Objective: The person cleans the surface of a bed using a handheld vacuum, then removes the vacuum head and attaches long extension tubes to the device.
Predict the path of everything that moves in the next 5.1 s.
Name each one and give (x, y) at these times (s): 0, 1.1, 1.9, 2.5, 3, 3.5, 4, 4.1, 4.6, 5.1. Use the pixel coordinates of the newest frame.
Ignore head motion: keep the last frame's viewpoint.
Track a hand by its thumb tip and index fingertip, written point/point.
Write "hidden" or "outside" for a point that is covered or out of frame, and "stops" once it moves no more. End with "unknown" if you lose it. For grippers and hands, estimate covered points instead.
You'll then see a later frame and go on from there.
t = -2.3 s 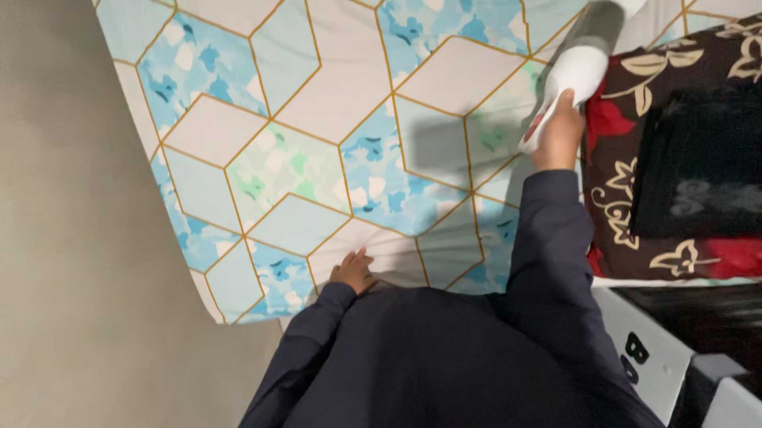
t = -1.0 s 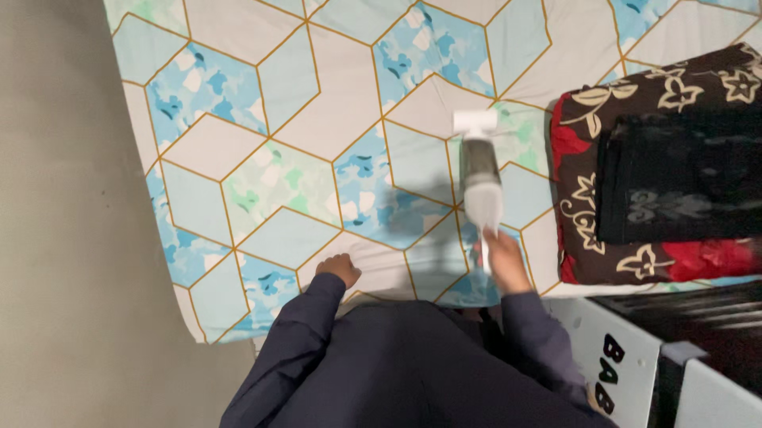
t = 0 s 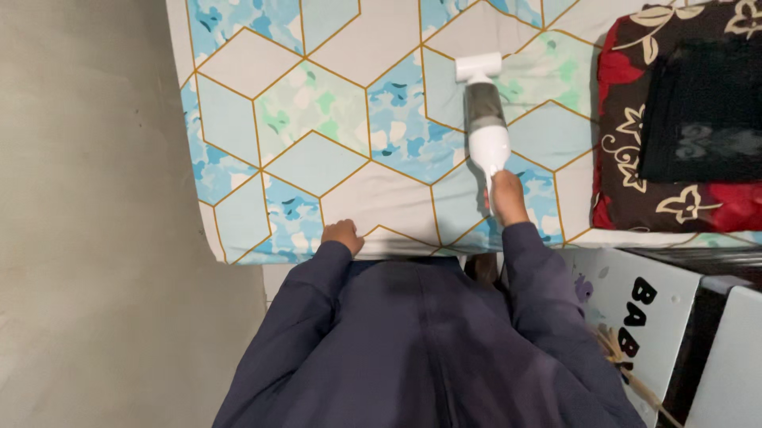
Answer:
white handheld vacuum body: (487, 131) (458, 196) (456, 165) (409, 314) (450, 324) (509, 294) (415, 306) (435, 297) (469, 287) (407, 311)
small white vacuum nozzle: (479, 67) (439, 130) (446, 101) (437, 252) (494, 285) (560, 270) (468, 266) (492, 263) (524, 263) (452, 263)
left hand: (362, 237)/(352, 230) (347, 252)/(343, 245) (350, 251)/(344, 245) (352, 257)/(358, 241) (340, 281)/(354, 257) (318, 263)/(335, 242) (345, 260)/(365, 236) (342, 263)/(362, 239) (338, 264)/(360, 237) (333, 264)/(355, 240)
right hand: (499, 173)/(487, 182) (465, 234)/(468, 244) (466, 209)/(457, 215) (391, 355)/(388, 359) (426, 357)/(413, 347) (476, 314)/(465, 305) (389, 336)/(378, 325) (405, 324)/(394, 313) (440, 311)/(430, 302) (387, 344)/(374, 335)

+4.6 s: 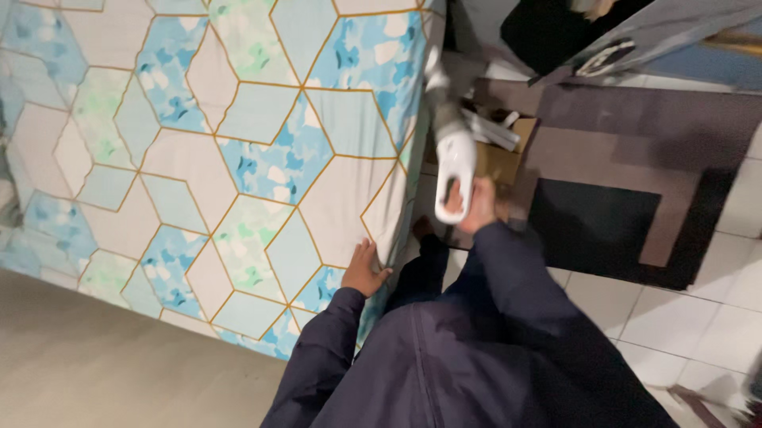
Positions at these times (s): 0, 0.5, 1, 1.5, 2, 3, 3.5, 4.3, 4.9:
white handheld vacuum body: (452, 137) (457, 217) (466, 68) (460, 155) (430, 123) (363, 71) (327, 205) (335, 264) (328, 297)
small white vacuum nozzle: (433, 65) (413, 152) outside (411, 98) (374, 71) (303, 42) (259, 178) (272, 233) hidden
left hand: (389, 271)/(372, 240) (387, 276)/(371, 246) (391, 278)/(375, 256) (409, 273)/(377, 256) (408, 281)/(386, 266) (391, 260)/(388, 260) (341, 228)/(355, 220) (321, 272)/(332, 261) (306, 312)/(329, 277)
right hand: (474, 178)/(457, 187) (490, 251)/(473, 262) (496, 113)/(476, 125) (493, 185)/(494, 203) (466, 154)/(471, 173) (408, 93)/(407, 107) (367, 246)/(370, 228) (522, 178)/(528, 188) (528, 152)/(532, 154)

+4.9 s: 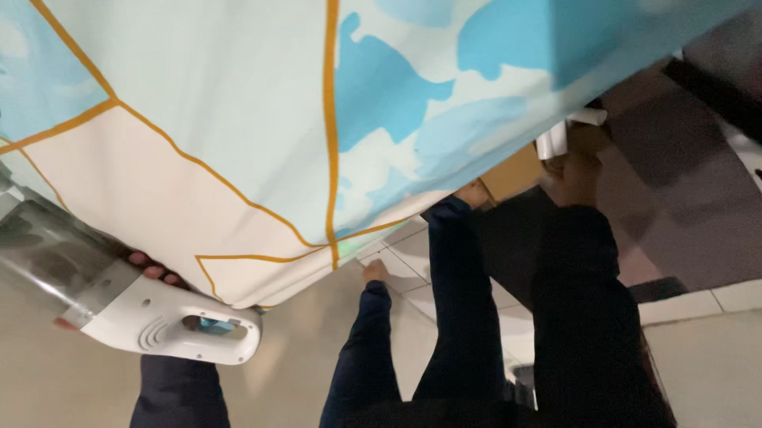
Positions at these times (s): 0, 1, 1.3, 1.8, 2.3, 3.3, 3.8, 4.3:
white handheld vacuum body: (113, 297) (131, 279) (6, 408) outside outside outside outside outside
brown cardboard box: (524, 164) outside (77, 371) (110, 275) outside outside stops
left hand: (48, 322)/(131, 254) (89, 281)/(113, 259) outside/(4, 377) outside outside outside outside outside
right hand: (563, 158)/(564, 164) outside outside (207, 414)/(265, 374) unknown

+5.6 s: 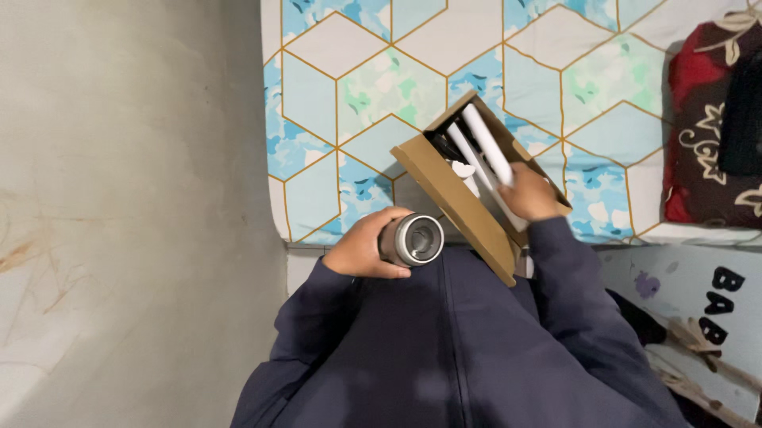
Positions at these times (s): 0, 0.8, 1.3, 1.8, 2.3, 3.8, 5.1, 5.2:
white handheld vacuum body: (405, 241) (423, 260) (423, 252) (418, 260) (398, 235) (386, 228) (396, 224) (397, 224)
white extension tube: (493, 155) (603, 229) (597, 177) (614, 214) (567, 153) (406, 237) (484, 186) (486, 182)
white extension tube: (479, 169) (479, 169) (479, 169) (479, 169) (479, 169) (505, 173) (730, 171) (699, 151)
left hand: (407, 276)/(414, 217) (420, 275)/(458, 240) (431, 266)/(449, 233) (419, 277)/(445, 245) (406, 261)/(410, 213) (416, 253)/(395, 199) (474, 213)/(463, 205) (471, 204)/(461, 200)
right hand: (500, 186)/(511, 168) (605, 226)/(595, 202) (552, 185)/(548, 180) (660, 224)/(628, 215) (640, 177)/(623, 157) (512, 208)/(521, 192) (598, 192)/(648, 157) (629, 129)/(667, 114)

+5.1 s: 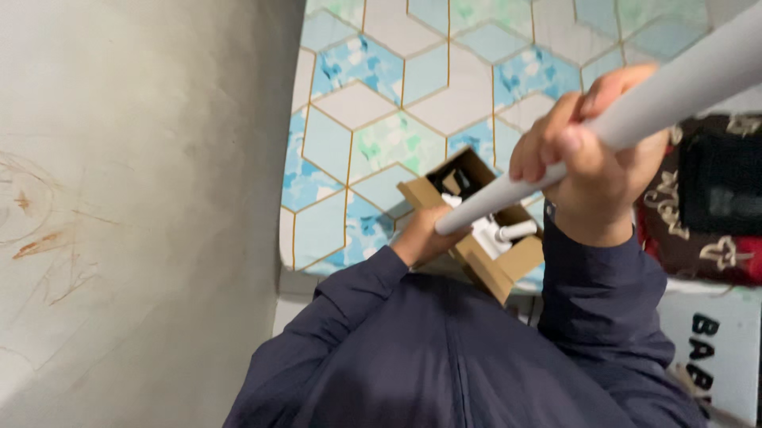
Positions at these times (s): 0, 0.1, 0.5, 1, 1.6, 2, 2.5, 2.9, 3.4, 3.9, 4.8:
white handheld vacuum body: (401, 238) (401, 238) (398, 253) (377, 265) (391, 351) (400, 405) outside outside outside hidden hidden
white extension tube: (479, 206) (480, 202) (413, 190) (376, 220) (486, 268) (452, 415) outside outside outside outside outside
white extension tube: (637, 113) (623, 116) (451, 98) (395, 108) (735, 259) outside outside outside outside outside outside
large white vacuum floor head: (493, 235) (493, 235) (493, 235) (501, 196) (653, 284) outside outside outside outside hidden hidden
left hand: (469, 230)/(460, 225) (467, 222)/(458, 219) (432, 217)/(422, 214) (398, 241)/(386, 239) (468, 292)/(464, 278) (429, 413)/(434, 392) outside outside outside outside outside
right hand: (563, 134)/(592, 116) (580, 104)/(603, 99) (500, 187)/(504, 172) (527, 212)/(529, 210) (620, 331)/(611, 303) outside outside outside outside outside unknown

